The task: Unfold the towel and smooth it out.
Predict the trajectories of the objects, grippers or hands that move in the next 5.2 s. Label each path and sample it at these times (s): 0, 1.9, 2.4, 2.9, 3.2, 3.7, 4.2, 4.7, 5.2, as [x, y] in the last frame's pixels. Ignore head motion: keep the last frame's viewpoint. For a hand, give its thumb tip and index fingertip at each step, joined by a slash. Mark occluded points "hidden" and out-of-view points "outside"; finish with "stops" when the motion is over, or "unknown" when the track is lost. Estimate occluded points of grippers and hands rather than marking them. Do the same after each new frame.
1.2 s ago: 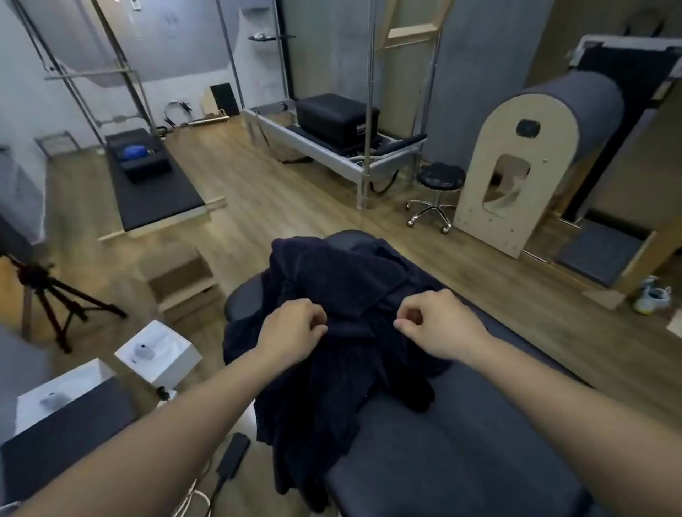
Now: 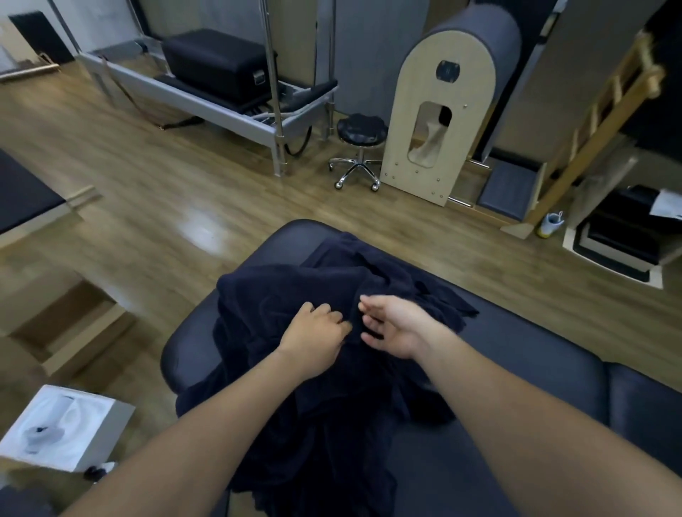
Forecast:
dark navy towel: [325, 314] hidden hidden hidden outside outside outside outside outside

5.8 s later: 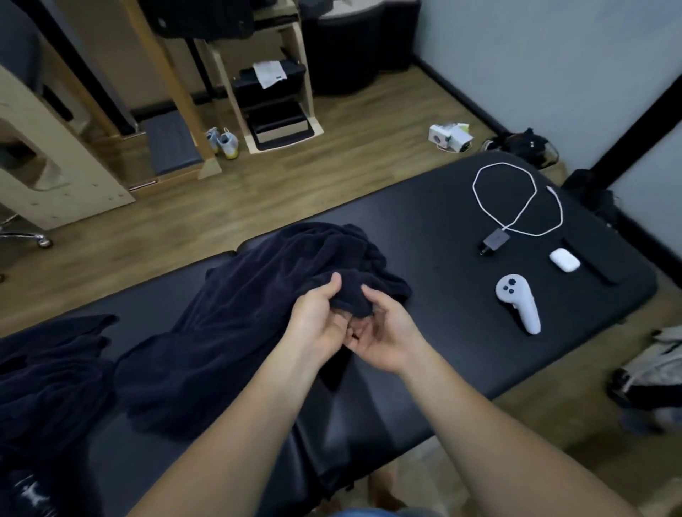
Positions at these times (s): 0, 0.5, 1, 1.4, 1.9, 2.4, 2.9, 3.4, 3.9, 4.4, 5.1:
dark navy towel: [266, 320] [234, 315] [264, 320] [240, 319] [265, 307] [247, 321] [223, 349] [245, 327] [236, 340] [221, 343] [218, 339]
left hand: [342, 278]/[354, 282] [104, 290]/[110, 268] [168, 387]/[185, 369] [59, 353]/[78, 329] [225, 340]/[221, 324] [110, 401]/[74, 344] outside/[44, 361] [193, 368]/[250, 362] [225, 358]/[210, 333] [215, 356]/[220, 339] [213, 372]/[222, 335]
right hand: [356, 288]/[341, 296] [334, 242]/[328, 239] [239, 402]/[232, 403] [273, 318]/[265, 315] [223, 327]/[194, 341] [308, 321]/[303, 315] [320, 219]/[290, 247] [242, 338]/[228, 335] [250, 333]/[241, 339] [233, 341]/[227, 352] [233, 338]/[218, 336]

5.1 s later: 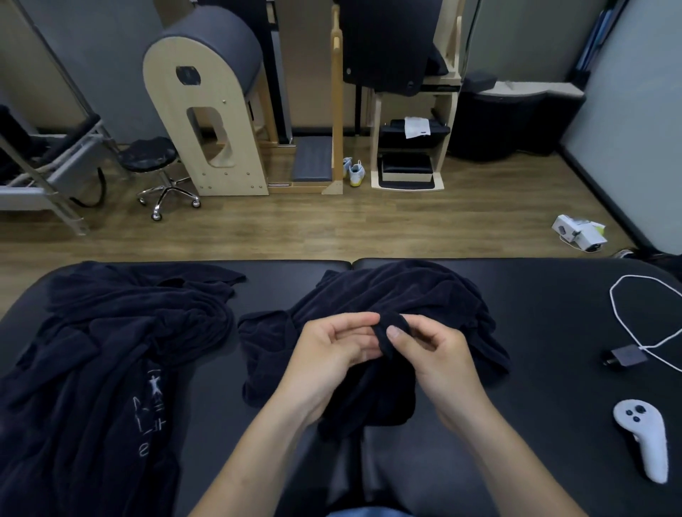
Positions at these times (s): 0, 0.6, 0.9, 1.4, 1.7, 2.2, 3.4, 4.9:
dark navy towel: [378, 325] [382, 327] [378, 344] [363, 303] [337, 300] [384, 317] [502, 342] hidden
left hand: [363, 349]/[380, 323] [367, 314]/[365, 322] [384, 308]/[390, 300] [288, 132]/[295, 126] [146, 182]/[150, 181] [362, 235]/[353, 219] [417, 341]/[399, 337] unknown
right hand: [389, 329]/[381, 322] [363, 333]/[369, 313] [390, 296]/[389, 284] [402, 348]/[401, 347] [465, 277]/[456, 265] [405, 229]/[410, 181] outside unknown

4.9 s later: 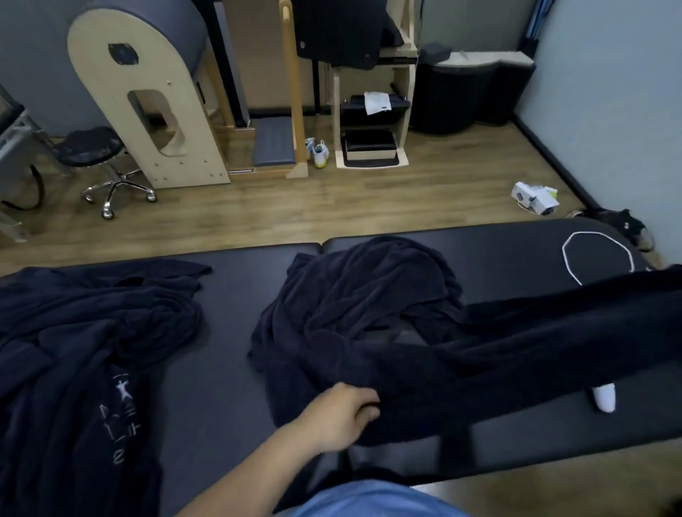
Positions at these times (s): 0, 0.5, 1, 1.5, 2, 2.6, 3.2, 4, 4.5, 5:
dark navy towel: hidden hidden [405, 331] [414, 342] [386, 341] [417, 185] [382, 156] [376, 68] [436, 76] [378, 56]

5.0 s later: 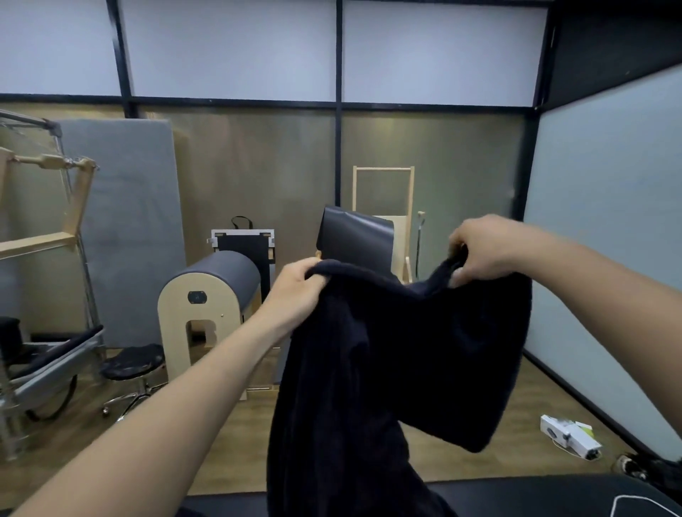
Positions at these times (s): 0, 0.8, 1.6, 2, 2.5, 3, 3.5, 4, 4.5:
dark navy towel: [373, 373] [383, 437] [379, 405] [407, 399] [404, 387] [402, 400] [391, 440] [407, 422] [426, 399]
left hand: [324, 274]/[342, 273] [338, 348]/[348, 342] [352, 339]/[346, 345] [388, 424]/[383, 422] [385, 362]/[374, 352] [325, 277]/[308, 293] [373, 312]/[361, 304] [363, 385]/[363, 384] [345, 278]/[346, 298]
right hand: [446, 283]/[455, 266] [376, 324]/[366, 334] [369, 268]/[359, 265] [378, 253]/[371, 255] [396, 218]/[389, 218] [435, 251]/[434, 254] [372, 325]/[378, 322] [398, 274]/[376, 268] [470, 228]/[455, 219]

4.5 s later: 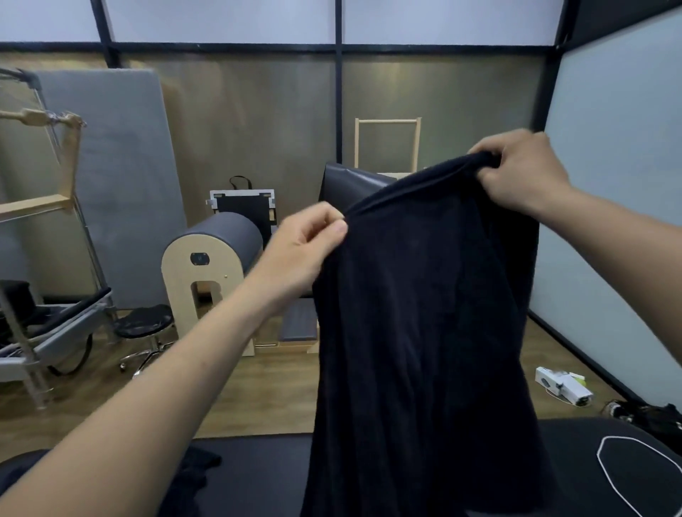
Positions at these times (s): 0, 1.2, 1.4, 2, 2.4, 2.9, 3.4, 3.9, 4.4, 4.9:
dark navy towel: [426, 346] [428, 322] [428, 326] [409, 407] [352, 471] [378, 487] [356, 484] [402, 386] [393, 431] [334, 429]
left hand: [342, 224]/[343, 244] [417, 383]/[388, 374] [406, 377]/[382, 373] [367, 258]/[368, 281] [376, 313]/[368, 307] [357, 472]/[342, 446] [342, 357]/[345, 345] [344, 444]/[356, 421] [339, 308]/[338, 316] [353, 305]/[352, 319]
right hand: [479, 169]/[463, 160] [432, 143]/[411, 135] [437, 150]/[414, 143] [389, 288]/[391, 271] [356, 352]/[361, 353] [357, 344]/[353, 348] [364, 357]/[370, 362] [421, 219]/[401, 217] [395, 313]/[400, 295] [352, 325]/[342, 304]

